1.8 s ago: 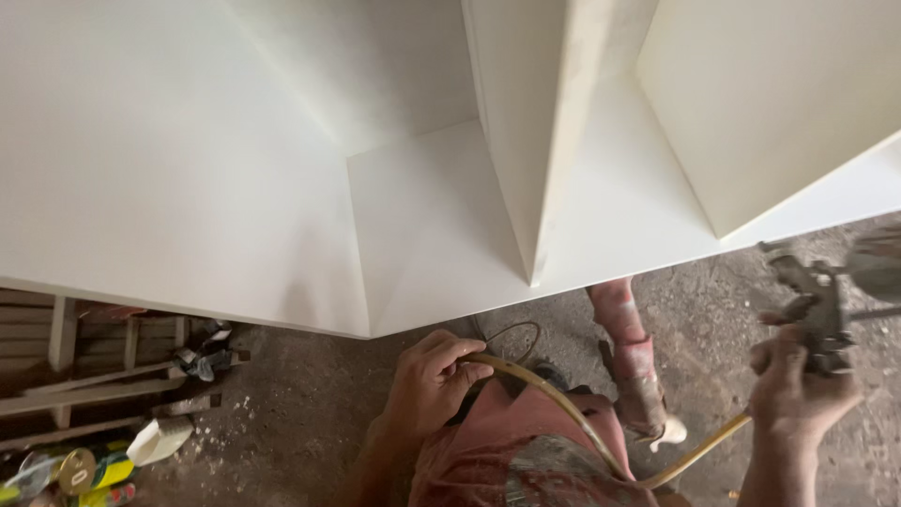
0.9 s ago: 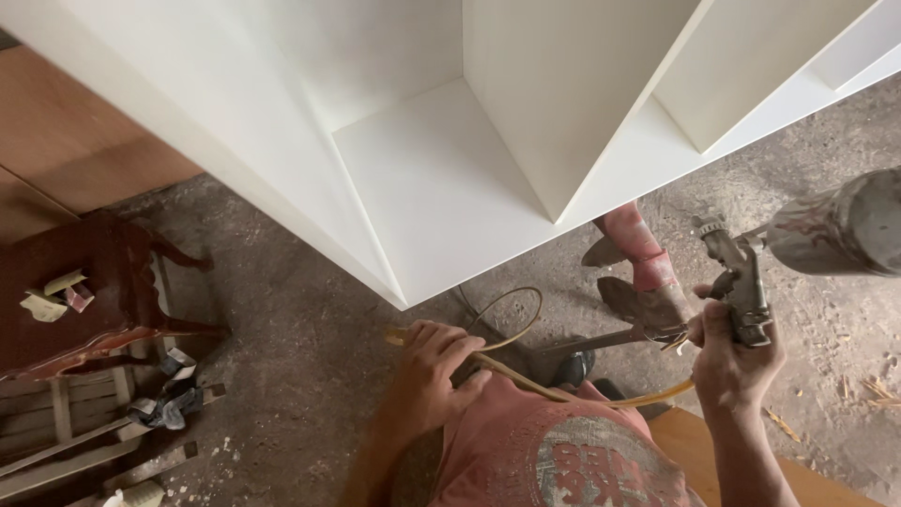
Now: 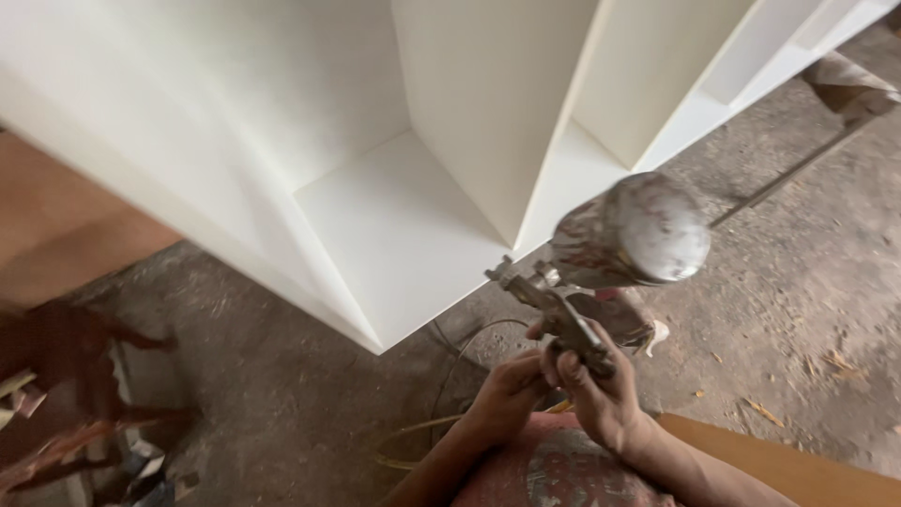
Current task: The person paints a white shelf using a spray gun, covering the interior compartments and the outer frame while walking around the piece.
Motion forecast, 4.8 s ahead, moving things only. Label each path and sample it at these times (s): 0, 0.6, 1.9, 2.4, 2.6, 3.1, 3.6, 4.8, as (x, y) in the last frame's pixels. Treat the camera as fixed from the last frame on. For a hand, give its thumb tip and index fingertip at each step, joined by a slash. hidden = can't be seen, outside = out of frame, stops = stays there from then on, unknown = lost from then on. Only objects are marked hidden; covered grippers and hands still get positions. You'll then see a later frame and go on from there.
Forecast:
metal spray gun with paint cup: (560, 289) (553, 277) (590, 251) (585, 263) (586, 255) (698, 174) (850, 97) (753, 86)
yellow air hose: (422, 425) hidden hidden hidden hidden hidden hidden (667, 301)
left hand: (556, 376)/(557, 384) (554, 372)/(563, 380) (567, 351)/(576, 352) (583, 364)/(585, 343) (587, 355)/(585, 333) (670, 313)/(663, 297) (755, 274)/(749, 263) (622, 293)/(609, 272)
right hand: (571, 358)/(545, 321) (573, 340)/(540, 319) (585, 307)/(569, 289) (574, 318)/(571, 294) (580, 319)/(577, 291) (701, 229)/(690, 214) (861, 145)/(836, 139) (790, 125)/(762, 120)

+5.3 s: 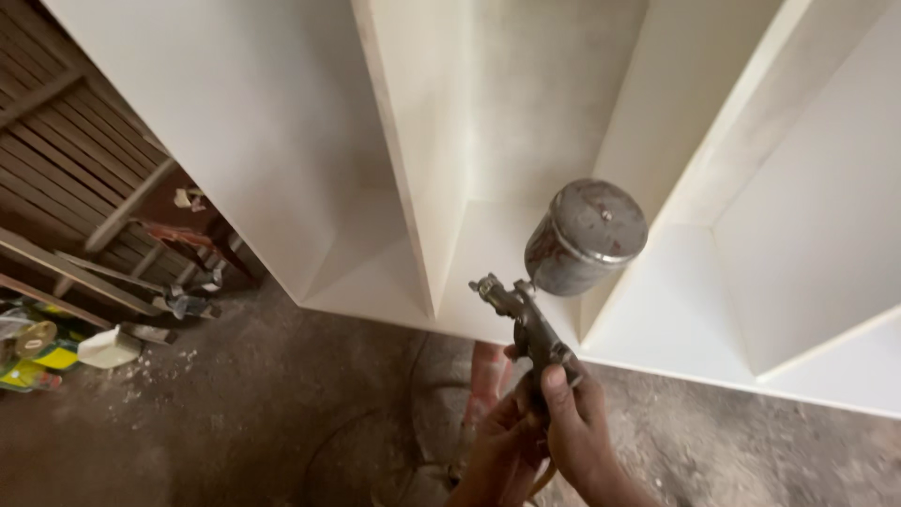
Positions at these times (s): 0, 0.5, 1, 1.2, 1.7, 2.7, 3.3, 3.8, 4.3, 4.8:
metal spray gun with paint cup: (528, 301) (480, 290) (415, 274) (419, 269) (521, 115) (508, 187) (482, 178) (556, 190) (507, 180) (506, 178)
yellow air hose: (542, 482) (475, 454) (433, 430) (435, 429) (472, 378) (438, 335) (443, 328) (459, 329) stops
left hand: (533, 405)/(545, 398) (480, 395)/(485, 395) (425, 373)/(435, 366) (433, 359)/(447, 372) (406, 427)/(412, 426) (410, 348)/(403, 341) (417, 339)/(412, 335) (439, 339)/(431, 335) stops
right hand: (555, 367)/(521, 353) (481, 353)/(466, 343) (419, 329)/(409, 326) (422, 322)/(411, 320) (507, 160)/(515, 177) (499, 207)/(509, 219) (476, 200)/(491, 209) (541, 209)/(559, 221) (497, 201)/(512, 211) (498, 199)/(512, 205)

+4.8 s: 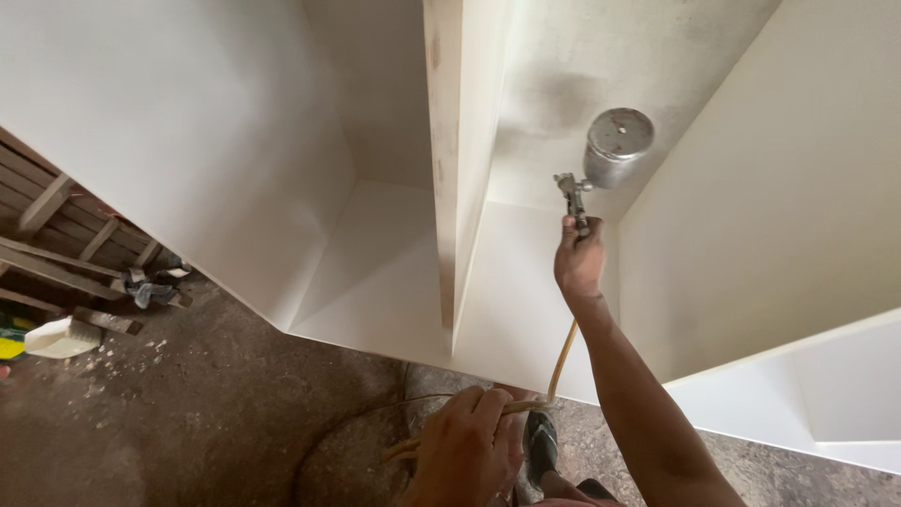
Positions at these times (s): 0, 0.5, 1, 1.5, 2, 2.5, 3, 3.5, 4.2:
metal spray gun with paint cup: (579, 189) (630, 219) (625, 224) (562, 202) (553, 166) (651, 178) (642, 165) (547, 131) (687, 153)
yellow air hose: (539, 404) (562, 424) (561, 421) (542, 405) (552, 386) (573, 392) (576, 387) (552, 369) (575, 382)
left hand: (520, 418)/(508, 407) (535, 431)/(533, 406) (535, 429)/(532, 409) (525, 417)/(519, 399) (534, 398)/(526, 392) (545, 400)/(538, 390) (550, 398)/(543, 388) (540, 392)/(527, 383) (552, 395)/(544, 383)
right hand: (567, 216)/(579, 220) (611, 241)/(627, 256) (606, 247)/(622, 258) (551, 228)/(564, 236) (547, 198)/(556, 203) (628, 207)/(643, 218) (621, 191)/(636, 202) (541, 166)/(554, 171) (656, 177)/(668, 194)

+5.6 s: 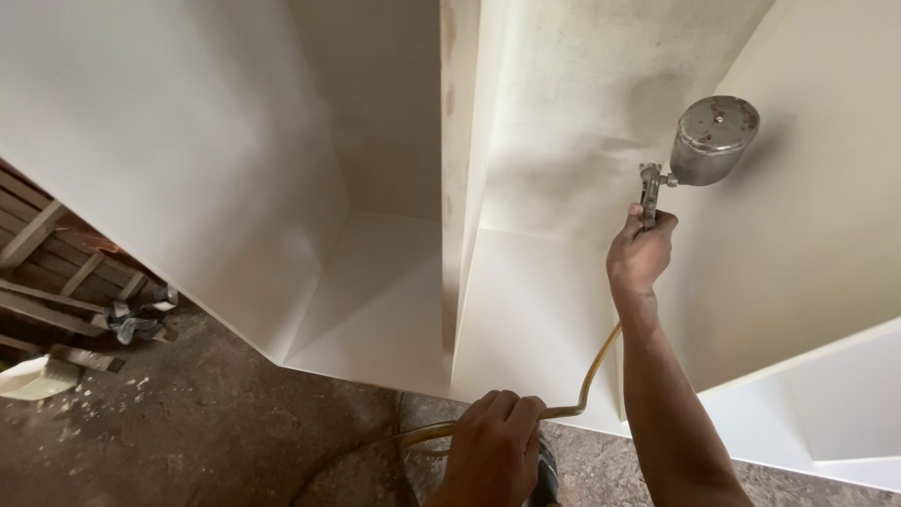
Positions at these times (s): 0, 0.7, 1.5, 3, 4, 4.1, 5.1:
metal spray gun with paint cup: (659, 179) (571, 157) (668, 178) (656, 152) (673, 151) (685, 151) (683, 115)
yellow air hose: (569, 411) (554, 400) (589, 409) (582, 397) (578, 395) (580, 397) (580, 377)
left hand: (539, 429)/(538, 415) (532, 423)/(527, 406) (553, 423)/(552, 411) (551, 415)/(550, 402) (549, 416)/(545, 403) (551, 416)/(546, 407) (543, 393)/(537, 380)
right hand: (634, 204)/(650, 219) (556, 192)/(573, 193) (643, 205)/(663, 218) (633, 182)/(648, 197) (650, 180)/(669, 193) (653, 181)/(671, 194) (652, 147)/(668, 163)

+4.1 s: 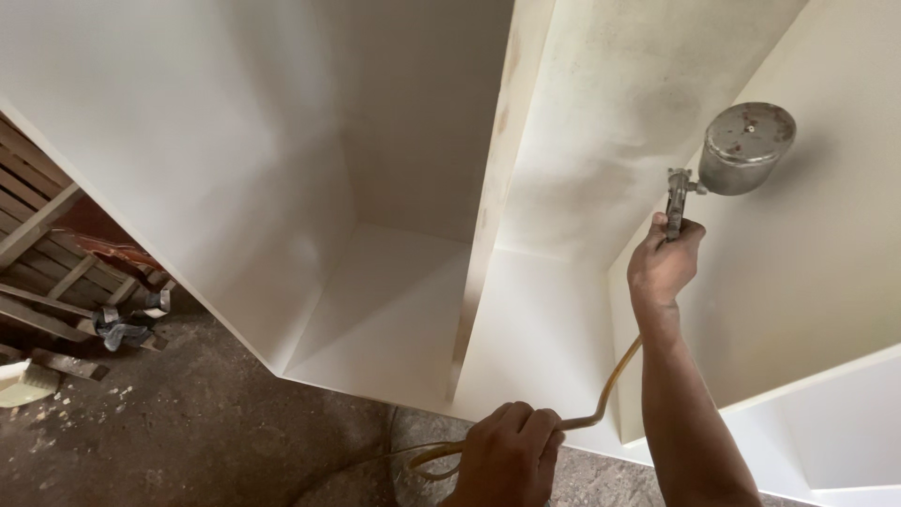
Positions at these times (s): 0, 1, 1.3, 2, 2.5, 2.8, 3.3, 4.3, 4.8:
metal spray gun with paint cup: (687, 184) (686, 150) (652, 144) (658, 137) (685, 136) (597, 123) (593, 128) (580, 114) (657, 105)
yellow air hose: (587, 421) (588, 401) (580, 399) (578, 393) (585, 390) (566, 387) (567, 387) (569, 384) (582, 384)
left hand: (558, 440)/(553, 430) (550, 416)/(545, 402) (546, 414)/(541, 400) (544, 408)/(539, 399) (551, 403)/(547, 396) (534, 403)/(529, 398) (534, 405)/(528, 399) (533, 397)/(530, 392) (546, 398)/(543, 393)
right hand: (656, 211)/(673, 224) (656, 179)/(671, 195) (632, 171)/(646, 185) (637, 168)/(649, 179) (655, 162)/(669, 180) (582, 160)/(596, 167) (577, 165)/(592, 172) (569, 152)/(582, 162) (636, 139)/(646, 154)

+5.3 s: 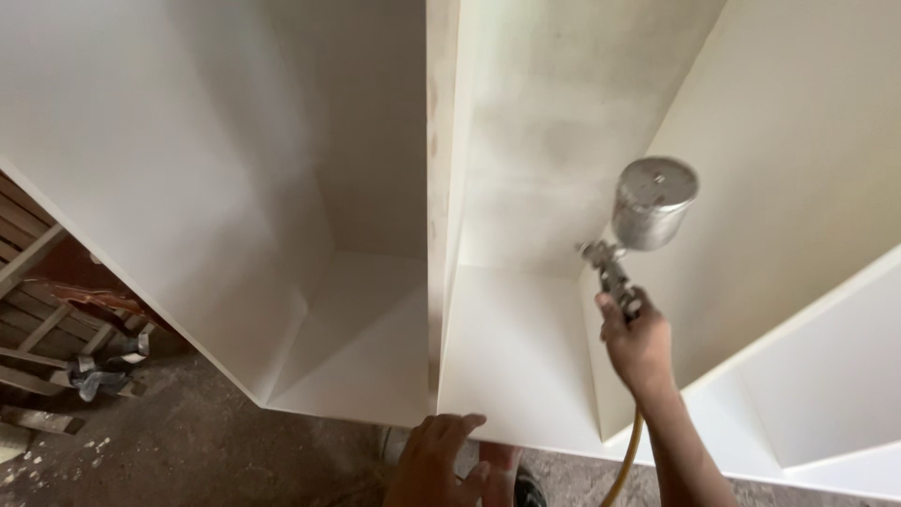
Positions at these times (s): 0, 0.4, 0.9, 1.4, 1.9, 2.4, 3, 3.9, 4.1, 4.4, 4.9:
metal spray gun with paint cup: (614, 258) (601, 395) (731, 468) outside (712, 499) (598, 405) (601, 237) (608, 133) (585, 127) (559, 116) (635, 123)
yellow air hose: (626, 462) outside outside outside outside outside (510, 491) (511, 382) (517, 378) (524, 373) (529, 370)
left hand: (486, 463)/(483, 416) outside outside outside outside outside outside/(379, 498) (471, 404)/(463, 399) (480, 402)/(471, 396) (488, 403)/(481, 398) (498, 390)/(490, 389)
right hand: (602, 297)/(615, 297) (613, 453)/(620, 425) outside outside outside (626, 469)/(619, 437) (605, 266)/(581, 281) (589, 166)/(592, 182) (573, 163)/(576, 178) (551, 153)/(556, 169) (611, 154)/(611, 170)

